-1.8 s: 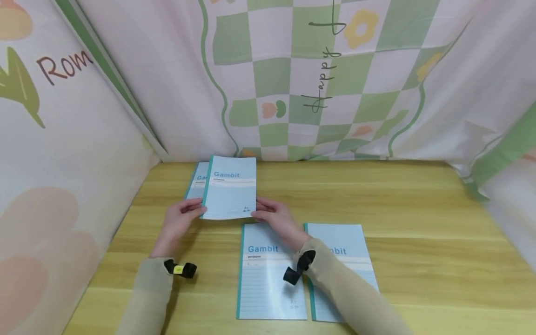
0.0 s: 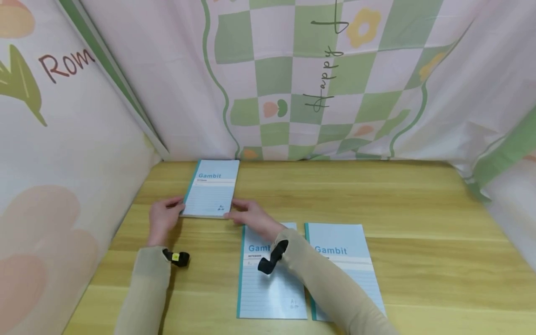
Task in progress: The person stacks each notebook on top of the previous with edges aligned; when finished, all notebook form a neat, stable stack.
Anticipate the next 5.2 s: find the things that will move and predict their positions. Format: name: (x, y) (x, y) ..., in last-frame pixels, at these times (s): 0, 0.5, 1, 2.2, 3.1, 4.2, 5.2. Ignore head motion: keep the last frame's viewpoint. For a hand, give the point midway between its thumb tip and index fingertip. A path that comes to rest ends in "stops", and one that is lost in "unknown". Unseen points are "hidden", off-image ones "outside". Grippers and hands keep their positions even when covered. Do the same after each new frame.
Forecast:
left hand: (194, 200) (193, 202) (193, 201) (233, 204) (251, 236) (249, 237) (260, 237)
right hand: (238, 207) (236, 206) (237, 206) (295, 196) (316, 236) (311, 241) (312, 239)

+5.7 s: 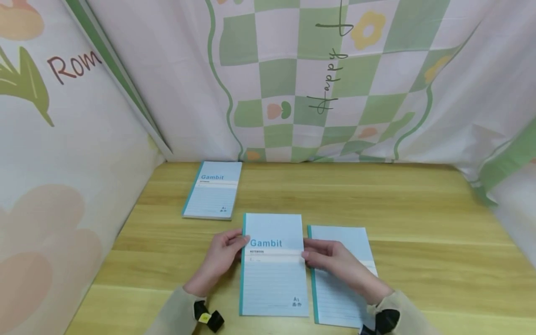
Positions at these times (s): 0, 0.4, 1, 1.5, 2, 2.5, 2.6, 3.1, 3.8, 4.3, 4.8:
light blue Gambit notebook: (274, 263) (272, 256) (270, 245) (271, 242) (273, 236) (275, 225) (274, 223) (277, 214) (275, 211) (270, 206) (257, 198)
left hand: (260, 234) (257, 228) (253, 220) (253, 218) (254, 216) (257, 227) (258, 230) (261, 240) (260, 240) (254, 234) (243, 226)
right hand: (314, 245) (311, 250) (312, 251) (313, 248) (315, 244) (315, 235) (315, 233) (317, 227) (314, 222) (306, 218) (295, 213)

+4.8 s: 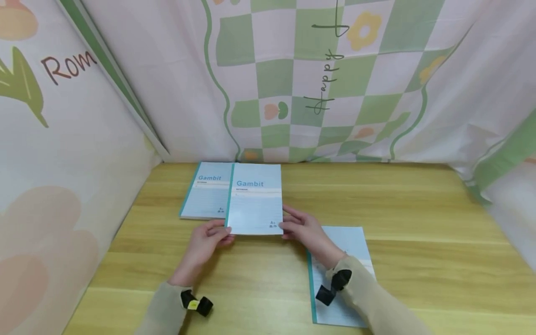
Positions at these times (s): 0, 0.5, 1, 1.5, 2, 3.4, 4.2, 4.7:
light blue Gambit notebook: (255, 198) (241, 190) (222, 183) (212, 183) (211, 189) stops
left hand: (240, 227) (226, 219) (206, 210) (194, 205) (192, 208) (193, 207) (210, 197) (258, 221)
right hand: (292, 213) (278, 207) (257, 200) (243, 199) (241, 204) (242, 204) (269, 194) (318, 206)

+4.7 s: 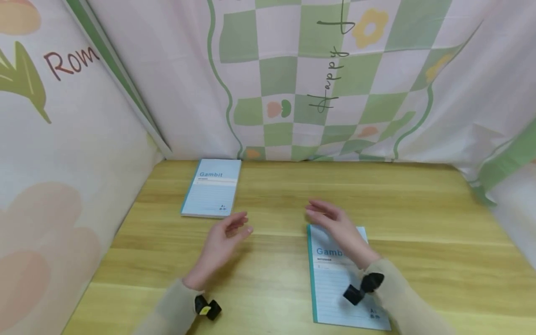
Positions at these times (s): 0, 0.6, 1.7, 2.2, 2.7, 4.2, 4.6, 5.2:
light blue Gambit notebook: (346, 274) (346, 274) (346, 274) (344, 272) (345, 271) (333, 250) (319, 244) (300, 226)
left hand: (260, 220) (293, 247) (323, 265) (323, 257) (323, 251) (318, 241) (302, 228) (285, 213)
right hand: (321, 205) (373, 221) (384, 245) (386, 245) (386, 246) (376, 254) (362, 257) (341, 245)

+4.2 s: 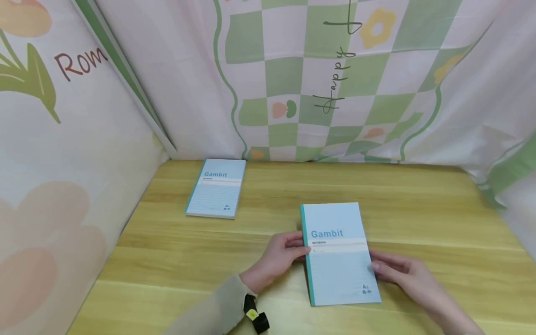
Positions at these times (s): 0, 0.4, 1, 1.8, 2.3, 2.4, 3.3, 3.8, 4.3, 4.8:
light blue Gambit notebook: (338, 252) (324, 245) (305, 227) (290, 211) (269, 203) (264, 201) (226, 190) (218, 184) stops
left hand: (322, 242) (307, 229) (289, 213) (272, 222) (252, 219) (247, 216) (209, 203) (200, 197) stops
right hand: (381, 257) (367, 260) (346, 247) (328, 230) (307, 220) (302, 218) (260, 207) (249, 200) stops

